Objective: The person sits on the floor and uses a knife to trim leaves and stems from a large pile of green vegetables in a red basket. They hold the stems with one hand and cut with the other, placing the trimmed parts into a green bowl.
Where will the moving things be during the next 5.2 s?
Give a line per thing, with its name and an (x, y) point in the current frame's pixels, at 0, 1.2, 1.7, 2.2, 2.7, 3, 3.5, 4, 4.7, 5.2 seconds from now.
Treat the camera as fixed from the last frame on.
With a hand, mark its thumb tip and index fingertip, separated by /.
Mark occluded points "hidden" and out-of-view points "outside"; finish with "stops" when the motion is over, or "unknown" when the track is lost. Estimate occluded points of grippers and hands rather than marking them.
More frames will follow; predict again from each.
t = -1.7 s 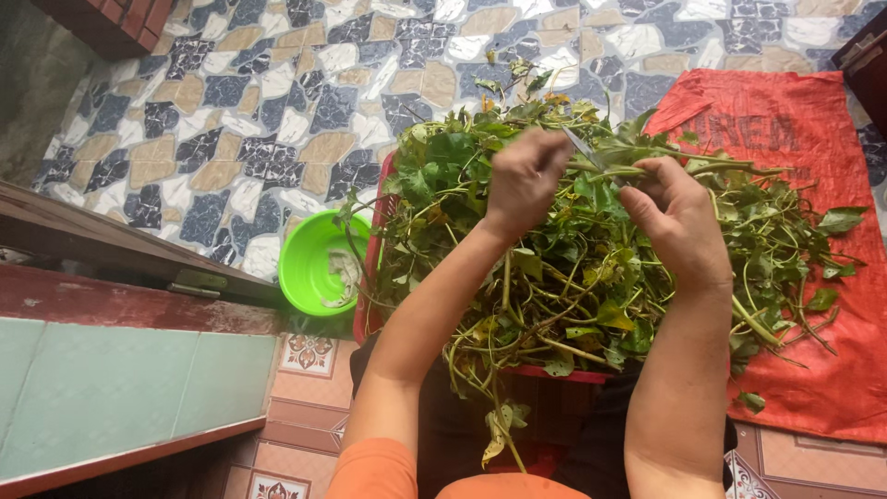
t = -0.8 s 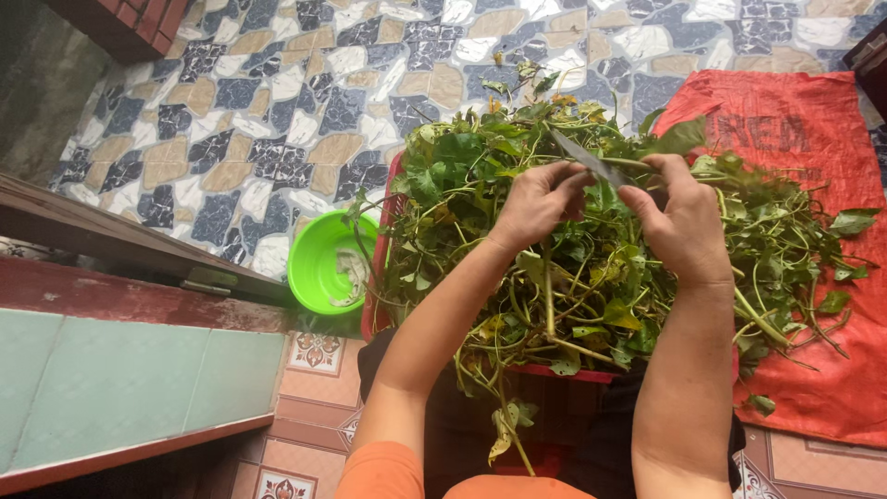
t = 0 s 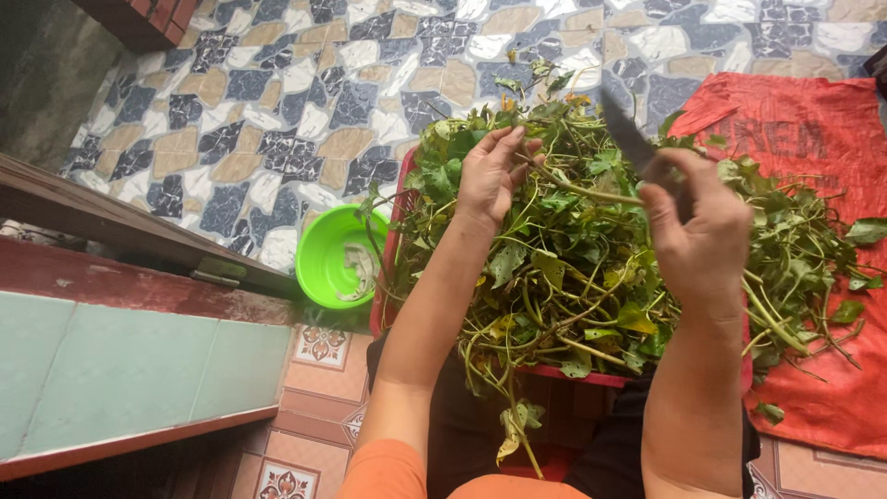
black-handled kitchen knife: (649, 162) (678, 152) (663, 159) (613, 164) (591, 164) (650, 152) (612, 166) (647, 163) (876, 188) (733, 164)
thick green vine stem: (589, 190) (599, 133) (623, 168) (597, 132) (580, 166) (584, 131) (596, 156) (615, 170) hidden hidden
left hand: (518, 132)/(518, 131) (552, 152)/(550, 150) (560, 163)/(535, 134) (571, 166)/(581, 166) (569, 174)/(576, 179) (550, 162)/(559, 170) (563, 179)/(569, 175) (597, 186)/(598, 167) (705, 149)/(710, 153) (698, 26)/(709, 15)
right hand: (642, 179)/(659, 151) (684, 147)/(675, 130) (694, 153)/(648, 139) (612, 176)/(636, 123) (592, 176)/(604, 139) (655, 156)/(635, 162) (608, 172)/(611, 140) (620, 169)/(612, 173) (861, 169)/(848, 158) (745, 168)/(696, 136)

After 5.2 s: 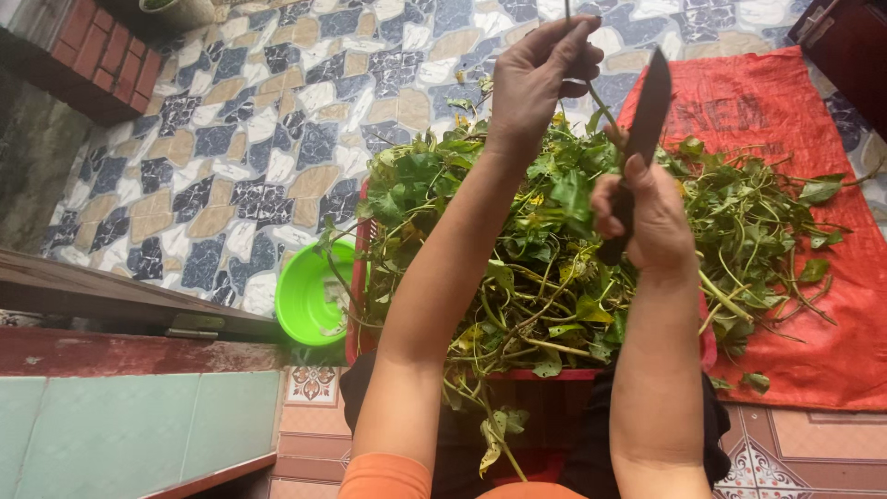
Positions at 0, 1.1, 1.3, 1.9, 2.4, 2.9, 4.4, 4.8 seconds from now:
black-handled kitchen knife: (636, 155) (796, 168) (820, 198) (753, 163) (599, 161) (578, 169) (530, 153) (700, 102)
thin dark vine stem: (596, 97) (845, 174) hidden hidden hidden hidden hidden hidden
curved green vine stem: hidden hidden hidden (590, 61) (552, 133) (544, 147) hidden hidden
long light green vine stem: hidden hidden hidden hidden hidden hidden (542, 148) (587, 159)
left hand: (581, 34)/(592, 22) (660, 180)/(651, 167) (690, 240)/(671, 237) (513, 101)/(538, 105) (523, 162)/(517, 119) (526, 150)/(533, 144) (533, 159)/(542, 156) (554, 199)/(561, 195)
right hand: (641, 158)/(603, 132) (839, 163)/(791, 149) (884, 210)/(812, 183) (806, 150)/(749, 158) (613, 150)/(577, 161) (587, 165)/(560, 182) (538, 167)/(558, 123) (677, 90)/(699, 90)

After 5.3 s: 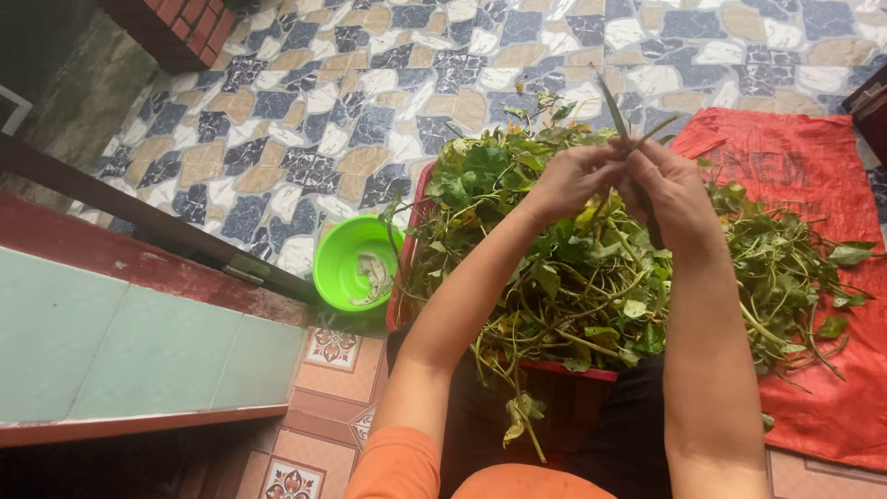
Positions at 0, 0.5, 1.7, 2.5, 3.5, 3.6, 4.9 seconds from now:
black-handled kitchen knife: (628, 146) (729, 133) (694, 152) (676, 159) (689, 169) (737, 176) (786, 187)
long light green vine stem: (646, 136) (664, 162) (662, 138) (654, 148) (682, 158) (703, 177) (748, 198)
left hand: (621, 167)/(627, 158) (588, 213)/(599, 208) (595, 174)/(592, 174) (611, 203)/(615, 202) (568, 160)/(573, 161) (528, 151)/(533, 152) (563, 64)/(568, 57)
right hand: (637, 151)/(609, 147) (766, 123)/(698, 149) (673, 142)/(656, 158) (654, 170)/(644, 180) (661, 174)/(656, 181) (701, 170)/(694, 185) (771, 181)/(750, 205)

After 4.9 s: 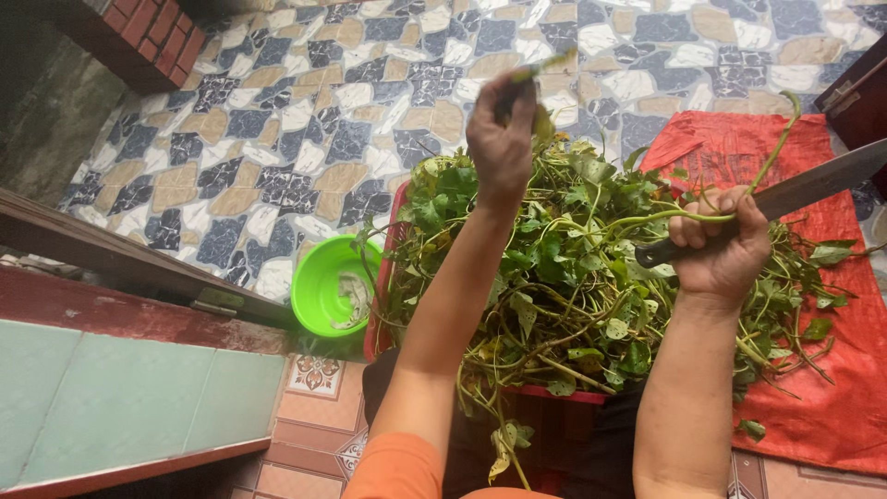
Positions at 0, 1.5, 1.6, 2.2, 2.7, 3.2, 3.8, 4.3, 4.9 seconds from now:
black-handled kitchen knife: (765, 204) hidden hidden (786, 182) (707, 211) (562, 189) (555, 182) (622, 200) (562, 218)
slender vine stem: hidden hidden hidden (709, 162) (578, 125) (570, 188) (575, 177) (601, 200) (552, 207)
left hand: (532, 83)/(538, 74) (555, 198)/(552, 193) (564, 206)/(559, 202) (605, 253)/(584, 232) (562, 156)/(573, 156) (554, 204)/(559, 188) (550, 185)/(561, 184) (566, 221)/(573, 215) (533, 209)/(551, 207)
right hand: (750, 197)/(730, 222) (762, 195)/(820, 191) (679, 203)/(683, 168) (773, 172)/(804, 186) (726, 199)/(697, 191) (571, 196)/(581, 188) (565, 198)/(590, 166) (624, 168)/(641, 173) (564, 203)/(543, 205)

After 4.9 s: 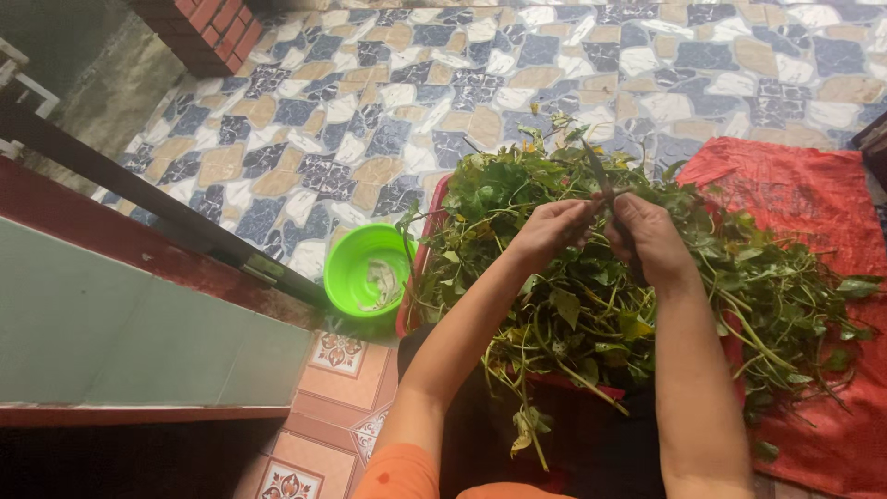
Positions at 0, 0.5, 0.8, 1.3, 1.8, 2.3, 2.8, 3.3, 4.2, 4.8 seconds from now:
black-handled kitchen knife: (614, 211) (607, 214) (602, 209) (651, 202) (658, 205) (770, 232) (752, 194) (717, 168) (640, 190) (604, 201)
slender vine stem: (601, 202) (594, 206) (590, 198) (676, 184) (635, 189) hidden hidden hidden hidden hidden
long leafy vine: hidden hidden hidden hidden hidden hidden (631, 201) (640, 102) (612, 195) (624, 198)
left hand: (581, 204)/(597, 205) (584, 213)/(587, 212) (576, 197)/(579, 199) (617, 178)/(618, 163) (616, 190)/(619, 191) (656, 281)/(625, 284) (627, 183)/(636, 194) (579, 125)/(586, 128) (572, 207)/(574, 199) (584, 196)/(584, 184)
right hand: (620, 196)/(596, 199) (618, 202)/(588, 207) (611, 198)/(588, 207) (668, 188)/(631, 190) (684, 192)/(649, 200) (812, 220)/(762, 221) (791, 193)/(734, 183) (743, 176)/(695, 165) (651, 185)/(643, 182) (622, 209)/(630, 199)

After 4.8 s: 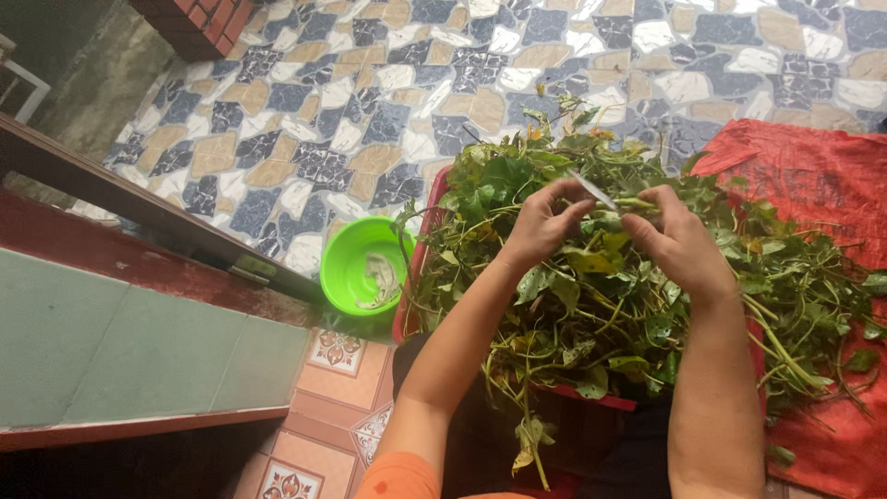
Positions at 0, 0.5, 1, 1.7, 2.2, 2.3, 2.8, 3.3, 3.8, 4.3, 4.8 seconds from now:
black-handled kitchen knife: (610, 205) (635, 204) (663, 203) (690, 197) (711, 191) (739, 186) (723, 191) hidden hidden hidden (676, 191)
long leafy vine: (631, 202) (649, 208) (615, 185) (599, 194) (655, 179) (674, 175) (624, 126) (639, 174) (603, 202) (600, 205) (623, 188)
left hand: (588, 201)/(588, 187) (581, 214)/(592, 207) (569, 197)/(580, 188) (564, 185)/(568, 181) (559, 123)/(505, 80) (596, 162)/(579, 135) (584, 153)/(595, 159) (591, 210)/(591, 209) (588, 209)/(584, 212) (570, 201)/(576, 202) (564, 197)/(573, 197)
right hand: (629, 215)/(637, 203) (772, 169)/(786, 183) (675, 185)/(656, 172) (626, 200)/(616, 204) (741, 186)/(687, 197) (782, 180)/(720, 188) (741, 185)/(728, 151) (665, 185)/(674, 187) (860, 190)/(844, 212) (630, 201)/(617, 204) (711, 183)/(657, 200)

